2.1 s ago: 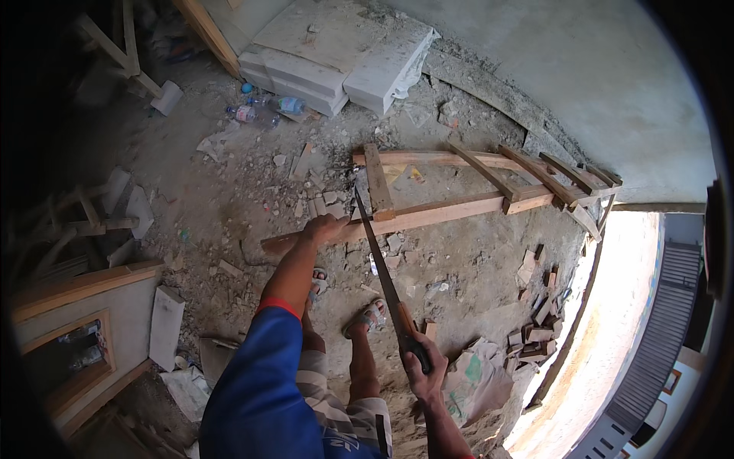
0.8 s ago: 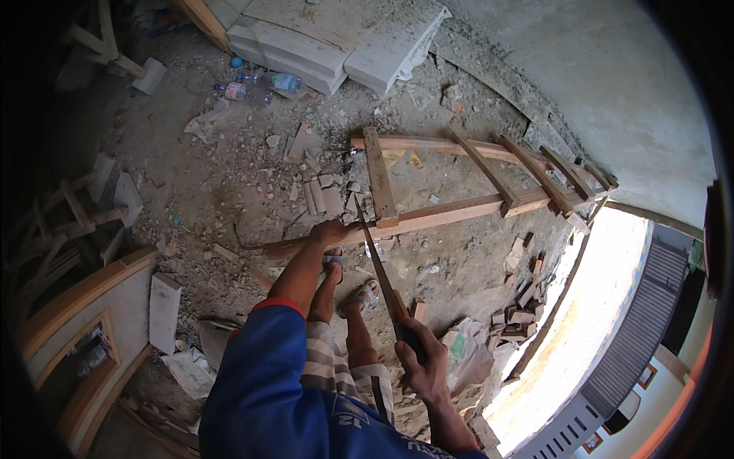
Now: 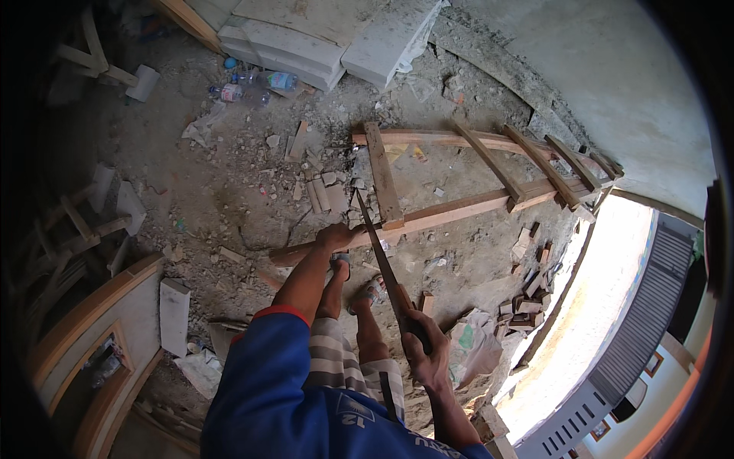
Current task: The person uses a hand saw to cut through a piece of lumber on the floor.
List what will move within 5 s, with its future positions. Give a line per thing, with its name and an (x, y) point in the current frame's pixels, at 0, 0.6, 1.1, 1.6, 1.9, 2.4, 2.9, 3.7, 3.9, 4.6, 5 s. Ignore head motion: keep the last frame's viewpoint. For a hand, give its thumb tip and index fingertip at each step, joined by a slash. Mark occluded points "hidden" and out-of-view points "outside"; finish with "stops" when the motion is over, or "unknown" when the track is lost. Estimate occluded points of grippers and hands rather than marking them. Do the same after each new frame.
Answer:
hand saw: (390, 282) (392, 267) (386, 259) (390, 265) (388, 260) (392, 276) (395, 281) (392, 274) (385, 261) (392, 291) (378, 252)
left hand: (366, 228)/(343, 239) (366, 231)/(344, 238) (362, 231)/(346, 240) (365, 235)/(346, 241) (364, 233)/(347, 240) (362, 232)/(344, 240) (362, 231)/(343, 240) (365, 231)/(344, 241) (359, 246)/(341, 246) (349, 251)/(342, 242) (347, 252)/(341, 243)
right hand: (408, 336)/(413, 313) (415, 317)/(417, 295) (407, 313)/(409, 290) (414, 324)/(416, 301) (411, 314)/(411, 291) (415, 346)/(418, 323) (422, 351)/(425, 325) (413, 332)/(415, 310) (406, 320)/(407, 299) (417, 356)/(419, 333) (406, 311)/(409, 290)

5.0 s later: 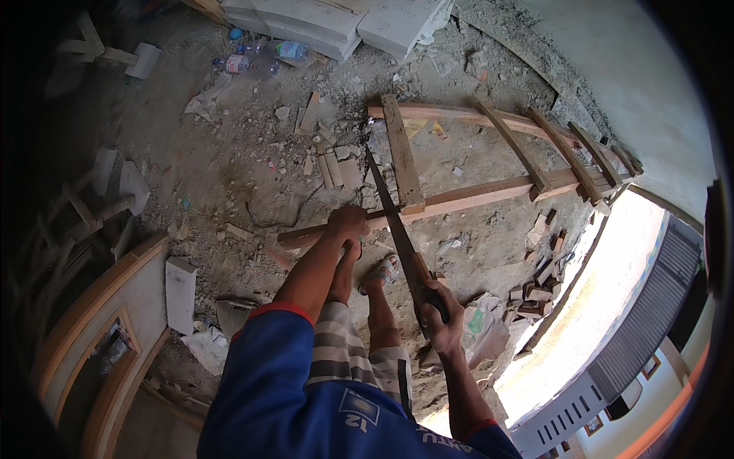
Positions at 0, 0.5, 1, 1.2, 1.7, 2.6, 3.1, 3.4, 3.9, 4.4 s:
hand saw: (401, 240) (398, 228) (396, 217) (417, 295) (418, 290) (401, 205) (403, 209) (416, 303) (413, 295) (402, 264)
right hand: (428, 306)/(432, 283) (418, 280)/(419, 258) (418, 259)/(419, 242) (444, 369)/(447, 346) (444, 363)/(445, 342) (410, 239)/(413, 220) (419, 227)/(418, 212) (444, 381)/(444, 358) (439, 367)/(443, 346) (425, 328)/(429, 305)

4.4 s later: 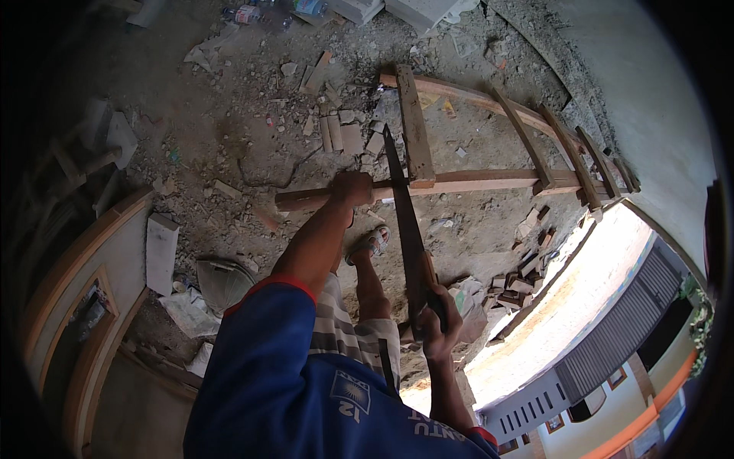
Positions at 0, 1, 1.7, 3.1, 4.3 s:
hand saw: (412, 241) (413, 172) (418, 264) (411, 171) (400, 171)
left hand: (367, 203)/(361, 192) (373, 200)/(369, 186) (369, 203)/(365, 193) (381, 198)/(377, 187) (373, 203)/(370, 189)
right hand: (429, 310)/(435, 288) (417, 211)/(423, 192) (439, 346)/(441, 324) (429, 217)/(431, 198) (419, 207)/(421, 189)

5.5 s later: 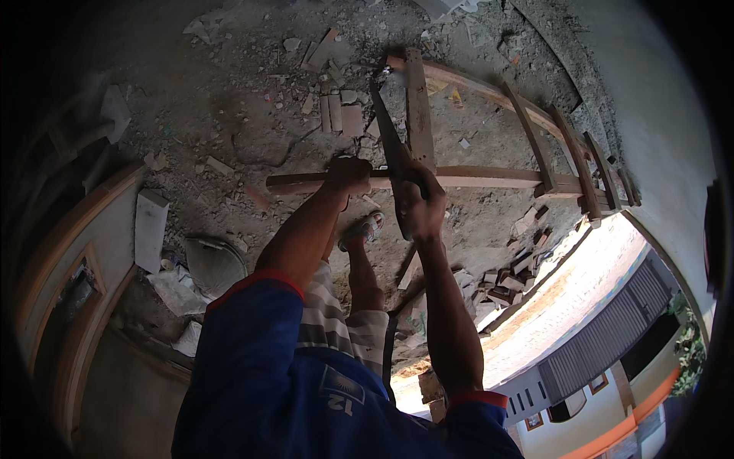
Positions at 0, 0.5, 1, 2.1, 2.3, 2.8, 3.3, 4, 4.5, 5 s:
hand saw: (397, 161) (398, 167) (393, 185) (394, 209) (395, 168) (397, 167) (395, 165) (388, 188) (408, 280) (407, 261)
right hand: (411, 204)/(415, 184) (407, 220)/(413, 200) (408, 255)/(415, 234) (421, 280)/(424, 257) (411, 215)/(414, 195) (410, 212)/(414, 191) (410, 216)/(414, 196) (399, 249)/(407, 225) (426, 346)/(433, 321) (429, 329)/(431, 305)

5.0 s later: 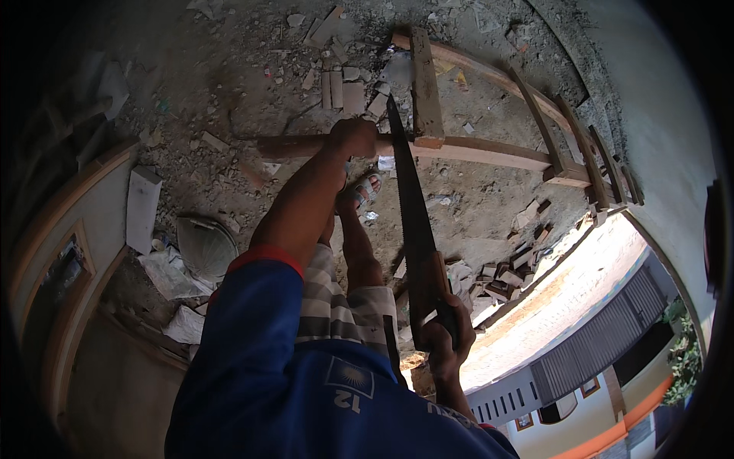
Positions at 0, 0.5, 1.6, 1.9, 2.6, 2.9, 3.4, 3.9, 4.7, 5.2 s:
hand saw: (416, 229) (408, 192) (410, 142) (408, 214) (405, 238) (404, 140) (411, 141) (411, 142) (413, 247) (412, 250)
left hand: (368, 159)/(365, 147) (365, 157)/(364, 141) (362, 153)/(364, 142) (357, 153)/(357, 143) (360, 154)/(359, 143) (375, 155)/(361, 146) (391, 149)/(368, 149) (369, 157)/(362, 148) (362, 156)/(361, 144) (358, 153)/(357, 145)
right hand: (437, 310)/(440, 283) (425, 261)/(428, 236) (419, 213)/(426, 190) (421, 294)/(428, 267) (416, 325)/(424, 301) (407, 221)/(415, 199) (410, 210)/(420, 188) (413, 223)/(423, 201) (416, 329)/(443, 299) (417, 339)/(435, 305)

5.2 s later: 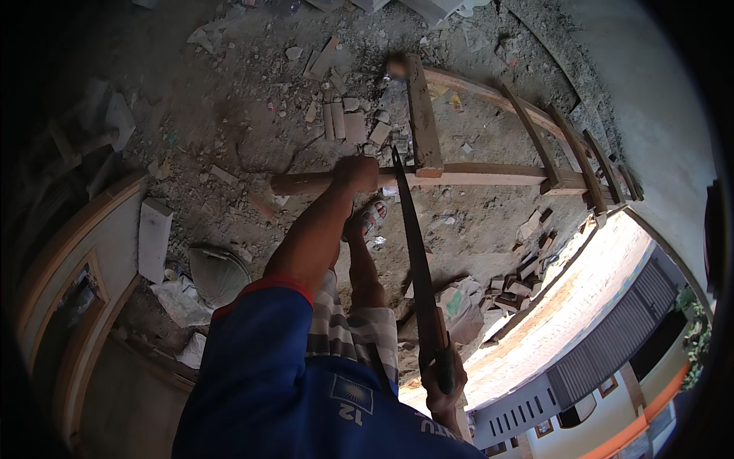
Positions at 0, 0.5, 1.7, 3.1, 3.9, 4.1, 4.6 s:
hand saw: (421, 275) (415, 238) (410, 261) (418, 171) (410, 211) (420, 274) (413, 177)
left hand: (366, 186)/(365, 177) (368, 186)/(368, 174) (361, 185)/(361, 173) (376, 190)/(376, 176) (366, 186)/(365, 174) (369, 188)/(367, 176) (377, 187)/(377, 169)
right hand: (429, 355)/(444, 323) (423, 315)/(439, 283) (412, 327)/(426, 304) (414, 245)/(427, 218) (418, 285)/(433, 253) (425, 344)/(442, 312) (414, 248)/(426, 218)

